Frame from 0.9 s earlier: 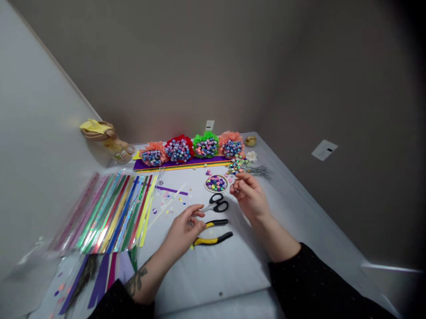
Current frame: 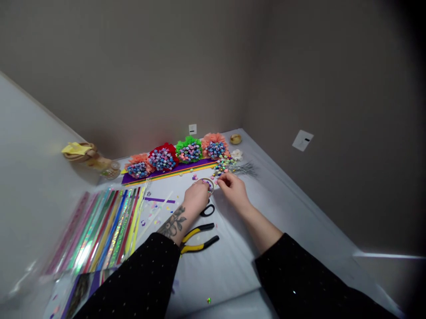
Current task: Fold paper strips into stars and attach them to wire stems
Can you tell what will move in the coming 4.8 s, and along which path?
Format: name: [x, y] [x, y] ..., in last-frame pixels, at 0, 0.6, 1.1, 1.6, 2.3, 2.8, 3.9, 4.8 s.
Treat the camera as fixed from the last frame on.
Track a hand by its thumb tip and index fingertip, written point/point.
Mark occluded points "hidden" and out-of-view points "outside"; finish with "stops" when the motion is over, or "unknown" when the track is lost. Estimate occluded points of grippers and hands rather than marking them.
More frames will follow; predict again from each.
shiny green paper star: hidden [129, 232] [162, 219] [187, 210] [193, 213] [194, 214] [195, 217] [194, 218]
short wire stem: [216, 179] hidden hidden [193, 212] [197, 214] [197, 214] hidden hidden
left hand: [209, 193]/[210, 192] [126, 237]/[135, 237] outside [187, 206]/[191, 205] [192, 211]/[195, 213] [192, 211]/[195, 215] [195, 217]/[196, 217] [193, 219]/[196, 219]
right hand: [219, 181]/[218, 184] [215, 189]/[215, 190] [211, 193]/[212, 195] [195, 214]/[198, 214] [200, 222]/[202, 222] [200, 222]/[201, 223] [198, 223]/[202, 226] [196, 221]/[199, 226]

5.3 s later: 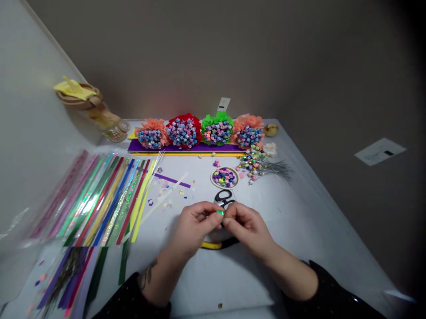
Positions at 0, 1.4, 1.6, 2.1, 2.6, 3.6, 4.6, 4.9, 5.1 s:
shiny green paper star: [221, 214] [222, 214] [222, 214] [225, 222] [225, 216] [225, 227] [225, 219] [226, 223] [223, 220]
short wire stem: hidden hidden [222, 251] [229, 263] [232, 257] [220, 270] [238, 257] [256, 264] [255, 242]
left hand: [223, 215]/[223, 213] [220, 211]/[220, 216] [220, 212]/[220, 218] [223, 219]/[219, 218] [217, 215]/[220, 215] [218, 224]/[220, 228] [218, 220]/[221, 224] [214, 216]/[218, 215] [217, 215]/[219, 222]
right hand: [222, 220]/[229, 226] [227, 215]/[227, 217] [229, 216]/[225, 220] [231, 221]/[231, 225] [232, 214]/[232, 220] [231, 224]/[231, 230] [233, 221]/[230, 228] [233, 223]/[234, 229] [227, 222]/[230, 222]

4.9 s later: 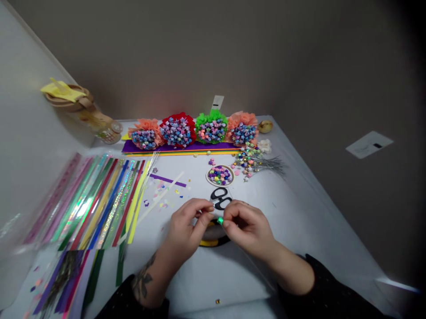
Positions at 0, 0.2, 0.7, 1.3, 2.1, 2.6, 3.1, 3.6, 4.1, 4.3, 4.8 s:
yellow and black pliers: [212, 242] [212, 242] [212, 242] [212, 242] [212, 242] [212, 242] [212, 242] [212, 242] [190, 245] [191, 244] [262, 188]
shiny green paper star: [220, 221] [218, 218] [251, 193] [247, 185] [247, 204] [273, 176] hidden hidden hidden hidden hidden
short wire stem: [250, 260] [248, 239] [246, 196] [235, 194] [234, 218] [254, 203] hidden hidden hidden hidden hidden
left hand: [209, 214]/[213, 214] [211, 214]/[213, 220] [216, 215]/[211, 222] [216, 214]/[215, 220] [230, 248]/[222, 244] [228, 234]/[227, 231] [200, 202]/[202, 205] [147, 187]/[149, 181] [112, 189]/[106, 188] [132, 184]/[127, 181] [62, 262]/[60, 264]
right hand: [227, 221]/[228, 226] [221, 220]/[224, 220] [243, 199]/[241, 196] [224, 204]/[225, 204] [229, 234]/[230, 228] [256, 192]/[253, 196] [262, 154]/[261, 155] [233, 225]/[230, 223] [210, 250]/[207, 242] [206, 248]/[207, 243] [257, 198]/[249, 194]

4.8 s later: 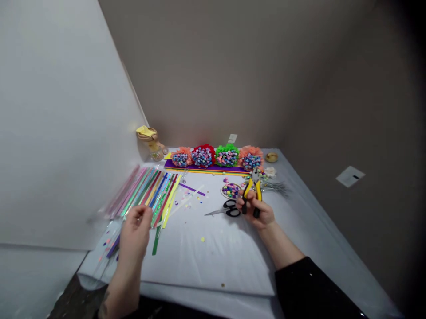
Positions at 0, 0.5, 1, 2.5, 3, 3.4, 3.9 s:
yellow and black pliers: [253, 189] [236, 205] [205, 240] [217, 232] stops
bundle of long silver wires: hidden [160, 217] [184, 221] [211, 226] [209, 239] [181, 231] [155, 206]
single long silver wire: hidden hidden hidden hidden hidden [248, 195] [213, 211]
left hand: [148, 210]/[145, 213] [160, 231]/[162, 236] [182, 237]/[180, 245] [215, 221]/[213, 228] [215, 222]/[211, 230] [186, 223]/[185, 229] [200, 217]/[202, 217]
right hand: [254, 200]/[250, 199] [231, 218]/[228, 215] [210, 233]/[211, 229] [219, 204]/[222, 211] [223, 201]/[226, 207] [249, 189]/[253, 196] [228, 196]/[230, 202]

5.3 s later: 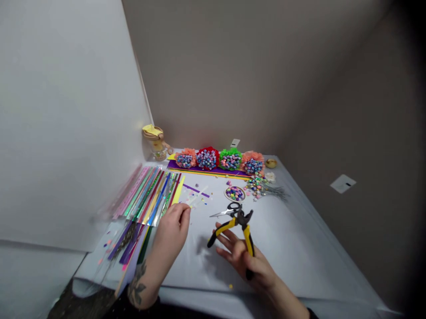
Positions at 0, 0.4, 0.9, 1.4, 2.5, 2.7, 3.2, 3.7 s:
yellow and black pliers: [237, 228] [221, 234] [223, 235] [225, 241] [225, 234] [223, 238] [221, 240] [225, 236]
single long silver wire: [194, 204] [206, 216] [209, 220] [215, 224] [204, 218] [213, 220] [212, 222] [206, 229]
left hand: [187, 210]/[190, 213] [202, 220]/[205, 220] [204, 226]/[208, 228] [210, 233]/[215, 232] [190, 220]/[193, 214] [209, 228]/[211, 224] [207, 228]/[211, 227] [198, 233]/[205, 232]
right hand: [249, 263]/[237, 263] [223, 259]/[209, 233] [220, 252]/[217, 257] [227, 268]/[220, 273] [220, 251]/[221, 257] [219, 256]/[220, 261] [218, 260]/[214, 260] [227, 248]/[224, 250]

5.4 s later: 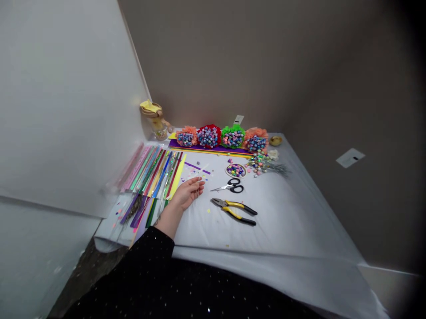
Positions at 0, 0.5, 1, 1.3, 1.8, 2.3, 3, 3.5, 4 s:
yellow and black pliers: [231, 210] [231, 210] [231, 210] [228, 205] [237, 176] [232, 182] [232, 182] [239, 181] [235, 181]
single long silver wire: [199, 183] [200, 184] [193, 177] [219, 179] [215, 165] [217, 168] [217, 169] [216, 168] [218, 172]
left hand: [201, 185]/[201, 179] [200, 184]/[201, 180] [194, 185]/[195, 177] [215, 182]/[218, 180] [210, 169]/[212, 168] [210, 174]/[214, 170] [209, 175]/[215, 171] [211, 173]/[213, 170] [212, 174]/[215, 173]

